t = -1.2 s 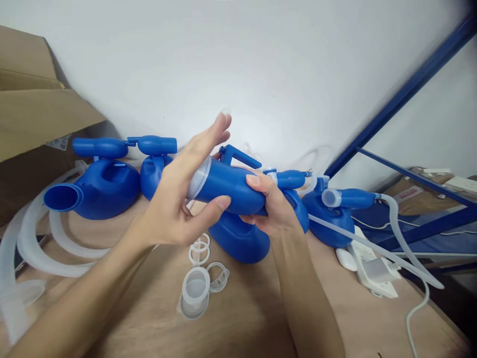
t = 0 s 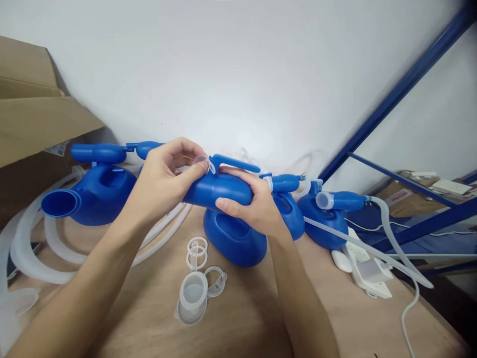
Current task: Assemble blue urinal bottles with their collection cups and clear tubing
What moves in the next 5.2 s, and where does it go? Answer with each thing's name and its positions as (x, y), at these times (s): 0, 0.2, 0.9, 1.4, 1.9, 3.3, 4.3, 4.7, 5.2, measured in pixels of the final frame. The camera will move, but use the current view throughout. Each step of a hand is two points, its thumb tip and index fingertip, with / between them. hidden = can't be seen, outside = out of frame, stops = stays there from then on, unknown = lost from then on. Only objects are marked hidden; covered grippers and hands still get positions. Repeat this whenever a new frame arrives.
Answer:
blue collection cup with handle: (219, 189) (218, 187) (219, 186) (221, 189) (227, 189) (218, 195) (219, 198) (218, 199) (224, 195)
translucent cup lid with tether strap: (186, 177) (184, 181) (186, 182) (183, 179) (190, 180) (181, 196) (183, 200) (181, 201) (188, 196)
left hand: (211, 162)/(207, 160) (202, 144)/(211, 139) (201, 146)/(202, 148) (209, 160)/(205, 168) (212, 164)/(217, 163) (211, 165)/(203, 154) (216, 170)/(208, 163) (219, 180)/(207, 165) (220, 174)/(212, 163)
right hand: (210, 201)/(213, 167) (209, 201)/(212, 168) (214, 194)/(215, 168) (215, 200)/(215, 172) (218, 200)/(219, 171) (215, 208)/(213, 175) (212, 214)/(211, 179) (210, 215)/(212, 182) (215, 209)/(214, 178)

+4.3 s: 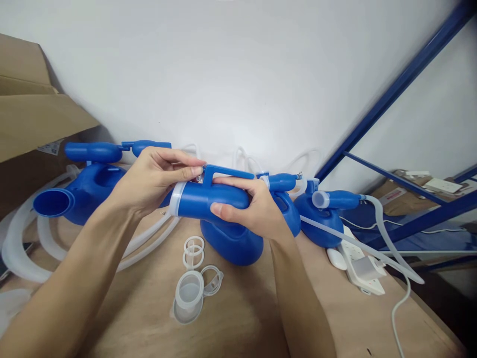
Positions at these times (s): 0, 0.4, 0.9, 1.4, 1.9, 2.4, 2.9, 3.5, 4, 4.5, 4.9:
blue collection cup with handle: (213, 197) (213, 197) (218, 194) (218, 197) (216, 202) (219, 201) (219, 192) (227, 172) (236, 166) stops
translucent cup lid with tether strap: (177, 198) (175, 200) (182, 194) (180, 200) (176, 205) (181, 203) (183, 190) (211, 150) (223, 132) (216, 134) (216, 136)
left hand: (210, 168)/(202, 161) (213, 179)/(201, 163) (214, 172)/(206, 162) (210, 171)/(202, 164) (209, 177)/(198, 169) (210, 176)/(203, 168) (207, 168)/(207, 165) (209, 162)/(207, 153) (216, 163)/(215, 163) (205, 157)/(211, 155) (190, 152)/(198, 142)
right hand: (206, 212)/(206, 178) (204, 213)/(207, 180) (209, 208)/(209, 176) (210, 218)/(209, 179) (209, 222)/(206, 186) (212, 217)/(208, 182) (212, 203)/(209, 168) (220, 182)/(218, 157) (230, 176)/(220, 144) (227, 179)/(214, 155) (226, 179)/(215, 155)

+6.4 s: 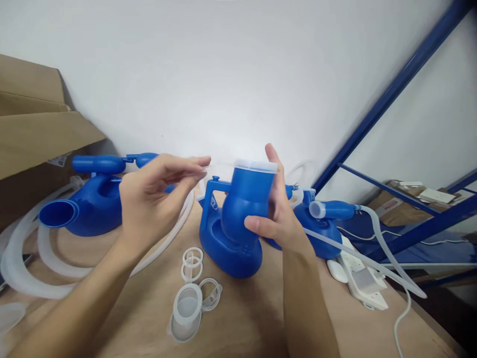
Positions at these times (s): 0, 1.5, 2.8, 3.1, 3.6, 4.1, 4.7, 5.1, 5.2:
blue collection cup with handle: (244, 204) (246, 211) (253, 212) (249, 209) (251, 206) (260, 209) (250, 184) (242, 179) (241, 180)
translucent cup lid with tether strap: (256, 166) (254, 173) (262, 172) (258, 169) (259, 168) (272, 171) (266, 206) (238, 209) (237, 211)
left hand: (203, 172)/(205, 169) (215, 189)/(218, 184) (222, 188)/(227, 190) (220, 186)/(228, 187) (219, 183)/(217, 178) (216, 186)/(225, 187) (215, 179)/(212, 170) (216, 165)/(215, 180) (216, 164)/(214, 184)
right hand: (240, 222)/(264, 147) (219, 239)/(266, 139) (241, 225)/(269, 144) (235, 220)/(267, 144) (242, 218)/(267, 144) (255, 219)/(280, 147) (239, 206)/(257, 177) (234, 194)/(237, 189) (233, 195)/(235, 191)

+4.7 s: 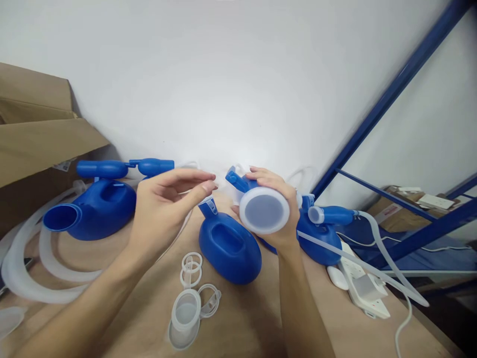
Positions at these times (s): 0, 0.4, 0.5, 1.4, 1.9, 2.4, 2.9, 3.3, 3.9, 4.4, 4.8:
blue collection cup with handle: (249, 189) (241, 185) (240, 185) (233, 195) (234, 193) (229, 191) (226, 189) (227, 185) (226, 191) (223, 191) (221, 191)
translucent cup lid with tether strap: (264, 211) (237, 214) (236, 215) (231, 222) (235, 219) (236, 220) (225, 221) (232, 217) (231, 224) (227, 225) (226, 224)
left hand: (215, 184)/(213, 176) (216, 171)/(216, 185) (217, 170)/(214, 189) (223, 194)/(208, 200) (222, 193)/(220, 197) (220, 192)/(223, 199) (209, 194)/(218, 197) (220, 197)/(225, 202) (220, 199)/(220, 203) (217, 197)/(218, 202) (216, 197)/(218, 204)
right hand: (238, 211)/(255, 183) (234, 199)/(236, 194) (233, 200)/(234, 196) (227, 210)/(230, 199) (228, 209)/(234, 198) (227, 211)/(224, 194) (213, 263)/(207, 200) (231, 197)/(228, 175) (227, 198)/(216, 189) (228, 195)/(213, 188) (227, 197)/(222, 198)

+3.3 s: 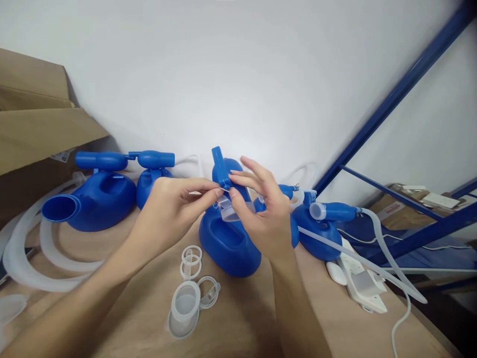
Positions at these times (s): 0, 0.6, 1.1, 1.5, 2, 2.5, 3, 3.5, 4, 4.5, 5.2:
blue collection cup with handle: (229, 178) (227, 184) (224, 184) (222, 184) (223, 184) (226, 182) (224, 194) (223, 196) (231, 196) (227, 190) (227, 195)
translucent cup lid with tether strap: (233, 211) (232, 218) (227, 219) (227, 218) (225, 219) (226, 217) (227, 225) (228, 225) (230, 226) (229, 223) (225, 226)
right hand: (232, 191)/(229, 167) (228, 191)/(217, 181) (230, 189)/(213, 180) (228, 190)/(223, 191) (231, 193)/(226, 198) (232, 192)/(223, 192) (230, 194)/(222, 196) (230, 192)/(225, 194) (230, 195)/(229, 171) (229, 193)/(221, 176) (231, 190)/(221, 174)

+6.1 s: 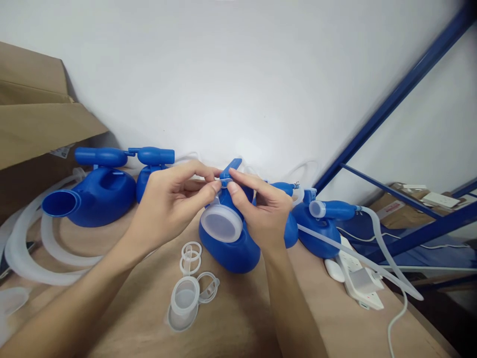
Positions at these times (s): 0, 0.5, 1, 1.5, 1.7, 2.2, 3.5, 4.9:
left hand: (224, 182)/(218, 187) (223, 184)/(226, 183) (220, 188)/(232, 189) (215, 189)/(232, 192) (213, 188)/(231, 194) (217, 189)/(230, 194) (220, 191)/(232, 194) (225, 193)/(230, 195)
right hand: (229, 184)/(225, 170) (230, 188)/(230, 168) (232, 190)/(228, 174) (233, 191)/(229, 178) (232, 191)/(228, 178) (231, 188)/(227, 178) (233, 186)/(231, 181) (234, 185)/(230, 181)

